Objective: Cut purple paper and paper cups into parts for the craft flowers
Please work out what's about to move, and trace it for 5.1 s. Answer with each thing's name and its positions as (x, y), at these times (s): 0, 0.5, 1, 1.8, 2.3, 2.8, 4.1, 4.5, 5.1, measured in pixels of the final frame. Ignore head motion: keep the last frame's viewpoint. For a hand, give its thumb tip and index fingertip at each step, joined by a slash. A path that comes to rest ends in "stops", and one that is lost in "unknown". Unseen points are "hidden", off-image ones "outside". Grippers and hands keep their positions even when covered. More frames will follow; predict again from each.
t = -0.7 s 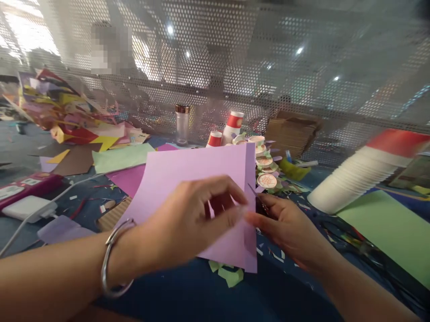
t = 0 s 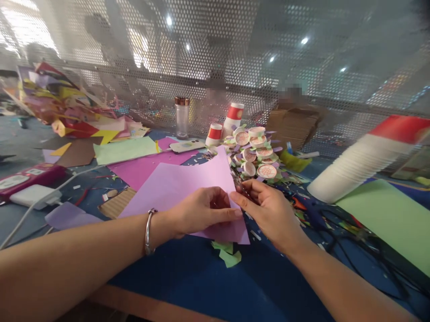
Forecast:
large purple paper sheet: (185, 186) (175, 180) (162, 166) (154, 169) (158, 165) (161, 196) stops
small dark thread snips: (245, 191) (237, 198) (248, 194) (241, 215) (241, 211) (241, 211) (237, 216) (237, 215) (243, 203)
smartphone: (187, 146) (187, 146) (187, 146) (187, 146) (187, 146) hidden (183, 135) (183, 134) (183, 129)
left hand: (246, 213)/(232, 211) (228, 189)/(228, 189) (209, 168)/(210, 171) (195, 187)/(196, 189) (226, 192)/(230, 201) (170, 97)/(170, 103) (169, 128)/(164, 138) (166, 127)/(164, 135) (192, 114)/(185, 129)
right hand: (231, 196)/(235, 194) (240, 193)/(237, 199) (247, 189)/(241, 206) (233, 203)/(229, 226) (223, 217)/(227, 199) (232, 215)/(235, 219) (232, 222)/(230, 226) (229, 222)/(230, 225) (231, 204)/(232, 211)

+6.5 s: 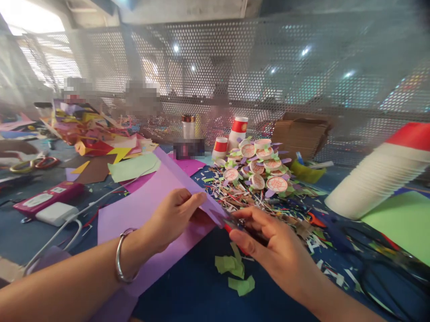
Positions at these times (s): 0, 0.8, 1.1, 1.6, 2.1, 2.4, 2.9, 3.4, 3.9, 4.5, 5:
large purple paper sheet: (158, 206) (179, 180) (177, 178) (184, 176) (182, 180) (185, 181) (187, 182) (186, 178) stops
small dark thread snips: (243, 227) (236, 223) (233, 226) (234, 228) (236, 225) stops
left hand: (211, 196)/(211, 211) (207, 204)/(207, 216) (207, 195)/(212, 196) (206, 193)/(205, 197) (210, 199)/(216, 201) (215, 202)/(220, 207) (216, 203)/(217, 209) (218, 204)/(220, 209) (220, 206)/(226, 206) (220, 207)/(225, 205) (222, 210)/(224, 205)
right hand: (229, 232)/(228, 224) (233, 221)/(234, 237) (232, 224)/(233, 241) (234, 224)/(236, 244) (238, 220)/(238, 240) (239, 219)/(236, 238) (239, 220)/(243, 242) (235, 218)/(244, 241) (233, 218)/(247, 241) (231, 217)/(241, 240) (231, 218)/(240, 240)

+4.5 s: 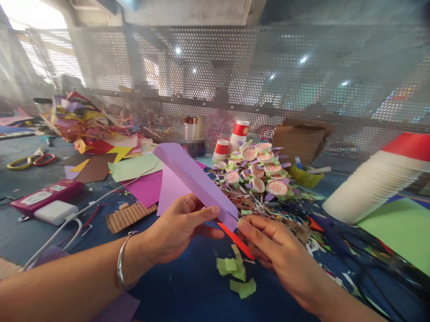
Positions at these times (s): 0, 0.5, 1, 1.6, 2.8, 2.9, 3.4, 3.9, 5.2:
large purple paper sheet: (188, 179) (190, 178) (190, 179) (191, 175) (192, 178) (192, 178) (191, 177) (189, 178) (200, 179)
left hand: (225, 209)/(229, 207) (227, 212)/(228, 207) (223, 202)/(224, 207) (226, 203)/(225, 211) (222, 204)/(225, 211) (223, 204)/(226, 210) (224, 209)/(226, 215) (221, 203)/(224, 204) (218, 204)/(224, 205)
right hand: (235, 219)/(244, 243) (235, 221)/(243, 243) (236, 219)/(245, 244) (234, 220)/(247, 247) (239, 220)/(244, 248) (239, 220)/(246, 248) (238, 223)/(247, 254) (242, 222)/(248, 253) (240, 221)/(255, 250)

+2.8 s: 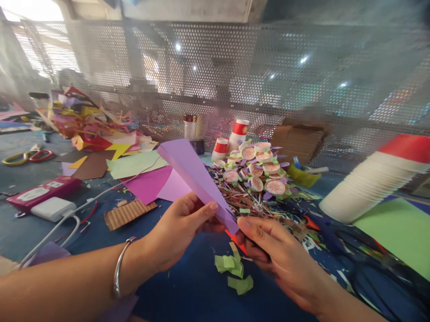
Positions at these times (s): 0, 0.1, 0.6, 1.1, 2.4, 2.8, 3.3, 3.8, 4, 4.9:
small dark thread snips: (239, 223) (238, 222) (237, 226) (240, 225) (238, 224) (237, 225) (243, 230) (245, 231) (245, 230) (239, 224)
left hand: (221, 202)/(224, 208) (222, 201)/(225, 208) (223, 207)/(224, 213) (220, 200)/(223, 202) (217, 202)/(223, 202) (216, 196)/(222, 197) (219, 202)/(226, 208) (222, 204)/(230, 212) (222, 204)/(230, 211) (227, 207)/(234, 214)
right hand: (237, 218)/(242, 245) (237, 218)/(243, 245) (236, 221)/(245, 251) (240, 220)/(245, 250) (238, 219)/(253, 247) (238, 220)/(240, 250) (238, 219)/(249, 249) (239, 215)/(249, 244) stops

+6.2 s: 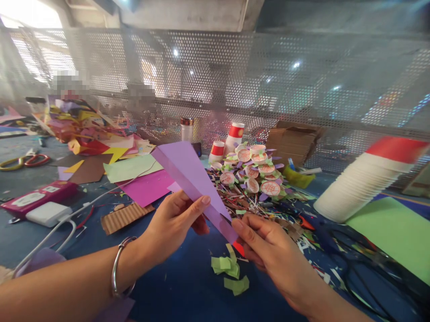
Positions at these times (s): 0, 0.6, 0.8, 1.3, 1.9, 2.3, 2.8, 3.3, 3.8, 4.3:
small dark thread snips: (232, 224) (232, 224) (232, 223) (243, 231) (244, 232) (241, 233) (238, 233) (241, 235) (240, 226) (232, 220)
left hand: (215, 199)/(213, 211) (216, 201)/(214, 215) (215, 201)/(213, 216) (211, 198)/(210, 211) (210, 195)/(211, 207) (210, 196)/(210, 212) (211, 195)/(209, 211) (216, 202)/(217, 217) (219, 205)/(220, 218) (221, 213)/(222, 228)
right hand: (232, 218)/(245, 244) (231, 216)/(243, 242) (231, 218)/(241, 243) (238, 216)/(251, 247) (239, 214)/(252, 245) (235, 218)/(248, 249) (234, 219)/(245, 250) (232, 217)/(243, 247) (233, 217)/(251, 239) (232, 216)/(232, 239)

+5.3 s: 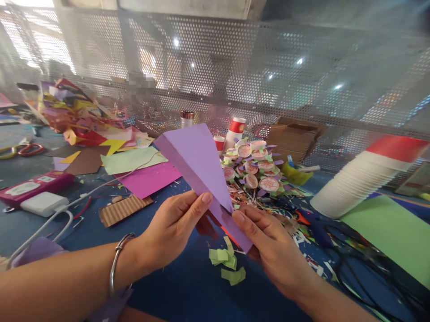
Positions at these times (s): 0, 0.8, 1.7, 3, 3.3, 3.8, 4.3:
large purple paper sheet: (200, 168) (200, 168) (198, 179) (203, 187) (200, 180) (203, 171) (206, 172)
left hand: (213, 196)/(214, 227) (216, 202)/(216, 232) (215, 201)/(214, 216) (208, 190)/(205, 203) (206, 192)/(203, 204) (207, 189)/(209, 198) (208, 188)/(209, 199)

